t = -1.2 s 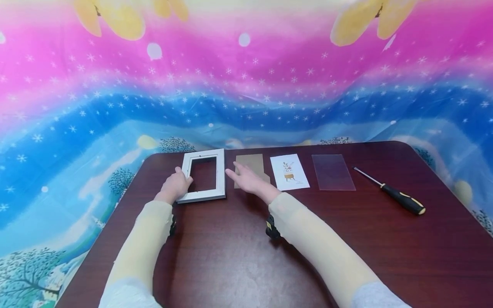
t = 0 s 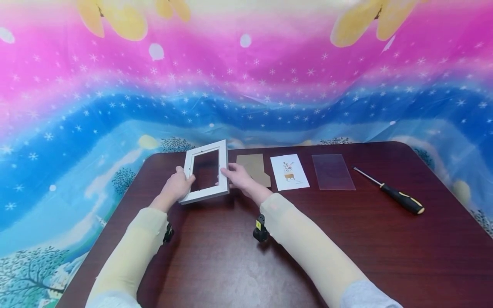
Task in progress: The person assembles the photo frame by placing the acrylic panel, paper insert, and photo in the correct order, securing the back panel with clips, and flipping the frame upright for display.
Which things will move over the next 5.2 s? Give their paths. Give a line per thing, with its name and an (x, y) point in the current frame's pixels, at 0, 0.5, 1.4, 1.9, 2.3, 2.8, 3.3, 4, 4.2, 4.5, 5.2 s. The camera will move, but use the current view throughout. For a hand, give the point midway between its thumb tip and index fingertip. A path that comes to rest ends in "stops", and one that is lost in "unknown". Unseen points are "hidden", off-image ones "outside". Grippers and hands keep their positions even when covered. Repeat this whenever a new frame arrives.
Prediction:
white photo frame: (206, 170) (211, 169) (232, 168) (252, 176) (264, 184) (279, 194) (287, 207) (287, 219) stops
left hand: (189, 175) (196, 171) (213, 171) (231, 174) (243, 179) (256, 191) (262, 193) (262, 201) stops
right hand: (225, 166) (230, 165) (254, 163) (275, 173) (287, 182) (302, 190) (308, 192) (308, 202) stops

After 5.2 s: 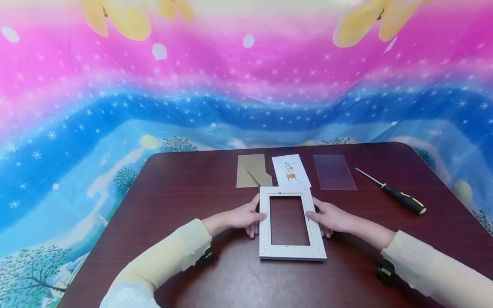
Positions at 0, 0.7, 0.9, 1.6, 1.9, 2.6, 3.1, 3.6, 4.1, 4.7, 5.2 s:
right hand: (308, 205) (309, 206) (308, 206) (309, 205) (315, 198) (336, 168) (341, 158) stops

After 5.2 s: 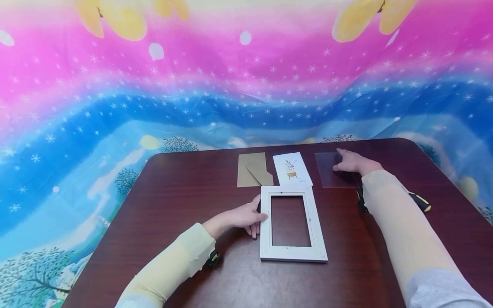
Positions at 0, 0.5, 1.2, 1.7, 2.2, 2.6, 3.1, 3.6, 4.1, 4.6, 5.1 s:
clear acrylic panel: (336, 170) (336, 170) (337, 172) (335, 171) (336, 169) (337, 168) (341, 166) (341, 165) (337, 172) (329, 188) (308, 204)
right hand: (339, 158) (339, 158) (341, 159) (342, 156) (345, 161) (347, 159) (353, 157) (352, 156) (348, 163) (335, 180) (319, 195)

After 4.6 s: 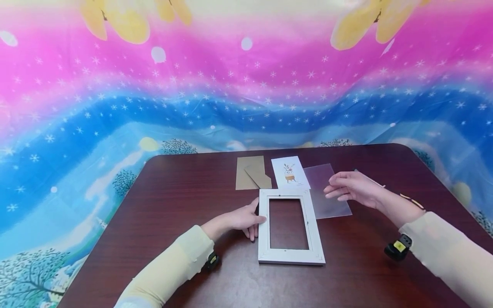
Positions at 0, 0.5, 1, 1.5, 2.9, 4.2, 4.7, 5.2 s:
clear acrylic panel: (327, 191) (306, 207) (293, 220) (289, 221) stops
right hand: (333, 183) (317, 198) (307, 207) (301, 211) (305, 217) (306, 216) (305, 211) (305, 170)

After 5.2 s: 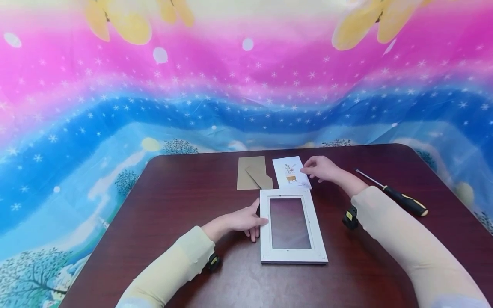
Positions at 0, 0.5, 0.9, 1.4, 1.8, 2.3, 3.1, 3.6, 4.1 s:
deer picture on white paper: (291, 174) (291, 174) (291, 174) (291, 174) (290, 173) (291, 172) (295, 170) (299, 166) (301, 162)
right hand: (306, 170) (303, 163) (299, 166) (299, 166) (298, 166) (302, 166) (309, 165) (313, 160) (316, 156)

